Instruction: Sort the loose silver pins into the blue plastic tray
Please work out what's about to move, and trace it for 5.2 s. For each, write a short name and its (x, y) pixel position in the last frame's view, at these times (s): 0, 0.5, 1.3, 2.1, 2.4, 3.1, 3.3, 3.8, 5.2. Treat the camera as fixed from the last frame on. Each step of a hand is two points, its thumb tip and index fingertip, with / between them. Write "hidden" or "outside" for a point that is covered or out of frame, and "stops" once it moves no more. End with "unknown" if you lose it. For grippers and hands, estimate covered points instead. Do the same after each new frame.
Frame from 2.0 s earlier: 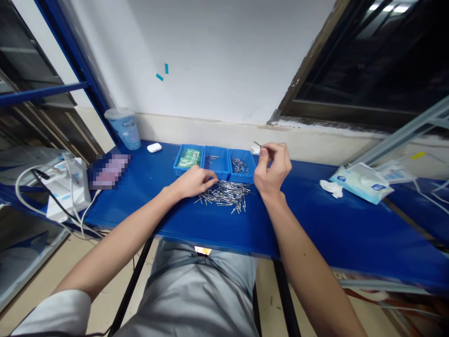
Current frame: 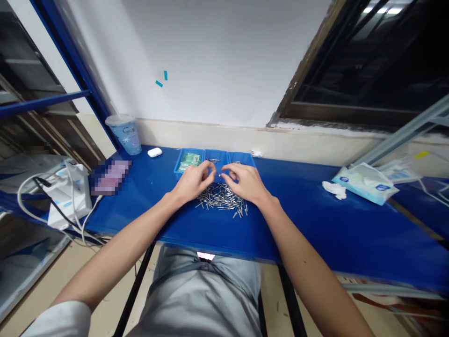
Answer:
silver pin: (213, 170) (215, 173) (218, 172) (219, 173) (219, 172) (218, 172) (218, 171) (247, 157) hidden
left hand: (215, 173)/(214, 174) (213, 170)/(214, 171) (216, 174)/(218, 179) (218, 178)/(218, 181) (216, 172)/(216, 177) (216, 174)/(215, 178) (215, 173)/(214, 176) (207, 166)/(209, 171) (217, 180)/(218, 178)
right hand: (223, 175)/(220, 173) (218, 177)/(215, 177) (221, 172)/(218, 176) (219, 169)/(229, 182) (224, 168)/(223, 178) (220, 170)/(222, 181) (223, 168)/(219, 175) (253, 155)/(247, 162) (220, 180)/(219, 182)

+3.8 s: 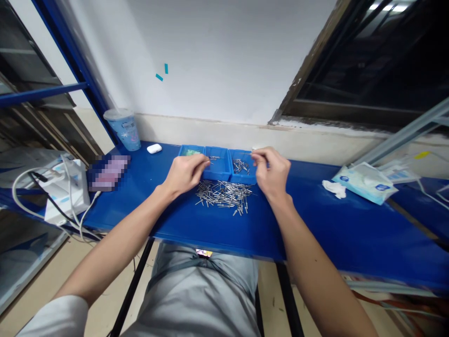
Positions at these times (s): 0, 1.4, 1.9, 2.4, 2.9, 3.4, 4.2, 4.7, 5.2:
silver pin: hidden (218, 174) (218, 171) (218, 170) (219, 171) (220, 172) (259, 152) (266, 149) hidden
left hand: (208, 163)/(209, 168) (218, 177)/(218, 176) (217, 171)/(215, 174) (216, 170)/(214, 176) (217, 171)/(216, 175) (217, 174)/(217, 179) (218, 183)/(217, 185) (213, 185)/(212, 187) (212, 185)/(212, 186)
right hand: (254, 153)/(248, 160) (220, 178)/(219, 180) (222, 171)/(218, 174) (220, 171)/(216, 173) (222, 170)/(219, 175) (222, 170)/(222, 178) (269, 149)/(265, 162) (265, 148)/(262, 143) (228, 168)/(223, 169)

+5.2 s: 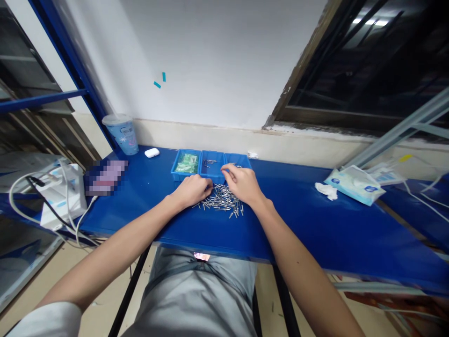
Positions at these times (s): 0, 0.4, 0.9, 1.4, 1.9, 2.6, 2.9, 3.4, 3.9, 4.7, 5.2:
silver pin: hidden (213, 179) (216, 177) (216, 175) (217, 175) (216, 174) (216, 173) (216, 173) (215, 175) (249, 149) hidden
left hand: (209, 188)/(209, 189) (214, 182)/(212, 181) (215, 179)/(213, 182) (215, 177)/(212, 183) (215, 178)/(213, 182) (215, 175)/(214, 178) (214, 175)/(213, 177) (214, 172)/(212, 176) (214, 176)/(213, 180) (214, 184)/(214, 186) (216, 193)/(215, 192)
right hand: (224, 172)/(220, 172) (219, 177)/(216, 178) (219, 174)/(218, 180) (218, 173)/(219, 180) (218, 174)/(220, 182) (219, 173)/(217, 177) (218, 174)/(215, 176) (220, 171)/(217, 175) (220, 173)/(216, 176) (255, 154)/(249, 156) (243, 158)/(239, 159)

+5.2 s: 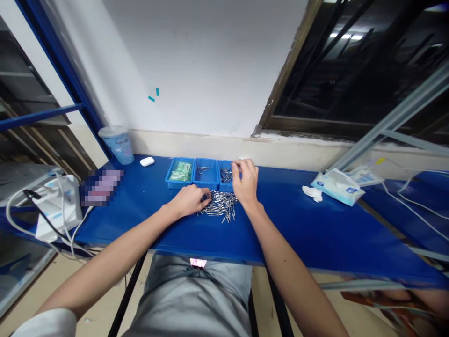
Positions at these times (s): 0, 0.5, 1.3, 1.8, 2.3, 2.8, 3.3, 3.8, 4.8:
left hand: (209, 199)/(209, 198) (209, 190)/(210, 190) (204, 180)/(203, 181) (207, 182)/(206, 186) stops
right hand: (233, 165)/(230, 167) (216, 178)/(216, 182) (208, 185)/(203, 186) (211, 181)/(209, 184) stops

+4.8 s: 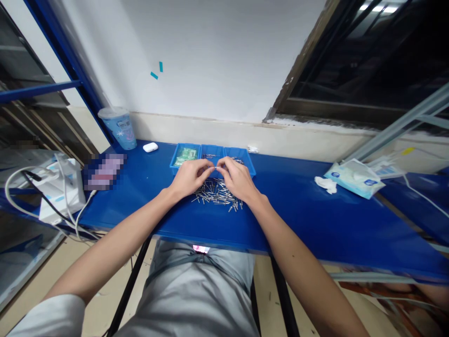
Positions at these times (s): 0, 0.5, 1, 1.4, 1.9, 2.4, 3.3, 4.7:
silver pin: (215, 168) (216, 168) (216, 168) (217, 168) (216, 167) (216, 167) (253, 145) hidden
left hand: (214, 169)/(214, 171) (215, 169)/(213, 172) (214, 169)/(214, 172) (214, 169)/(214, 172) (214, 168)/(214, 171) (214, 169)/(213, 171) (212, 185)/(213, 184) (214, 181)/(211, 179)
right hand: (218, 168)/(215, 168) (219, 166)/(218, 171) (219, 167)/(217, 168) (220, 166)/(219, 170) (219, 167)/(217, 167) (219, 167)/(217, 169) (251, 148)/(250, 146) (218, 170)/(223, 178)

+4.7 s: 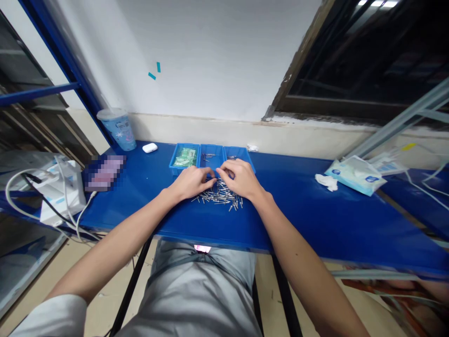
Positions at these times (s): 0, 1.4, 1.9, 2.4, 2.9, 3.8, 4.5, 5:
silver pin: hidden (219, 170) (217, 168) (216, 166) (216, 167) (218, 166) (218, 163) (249, 143)
left hand: (214, 181)/(211, 179) (217, 176)/(215, 178) (215, 173)/(213, 177) (214, 168)/(211, 173) (213, 169)/(211, 175) (213, 167)/(210, 174) (212, 165)/(211, 171) (217, 188)/(217, 187)
right hand: (218, 170)/(223, 177) (217, 164)/(218, 165) (217, 165)/(229, 176) (219, 165)/(217, 168) (218, 167)/(215, 170) (220, 165)/(218, 169) (226, 159)/(221, 167) (254, 147)/(250, 141)

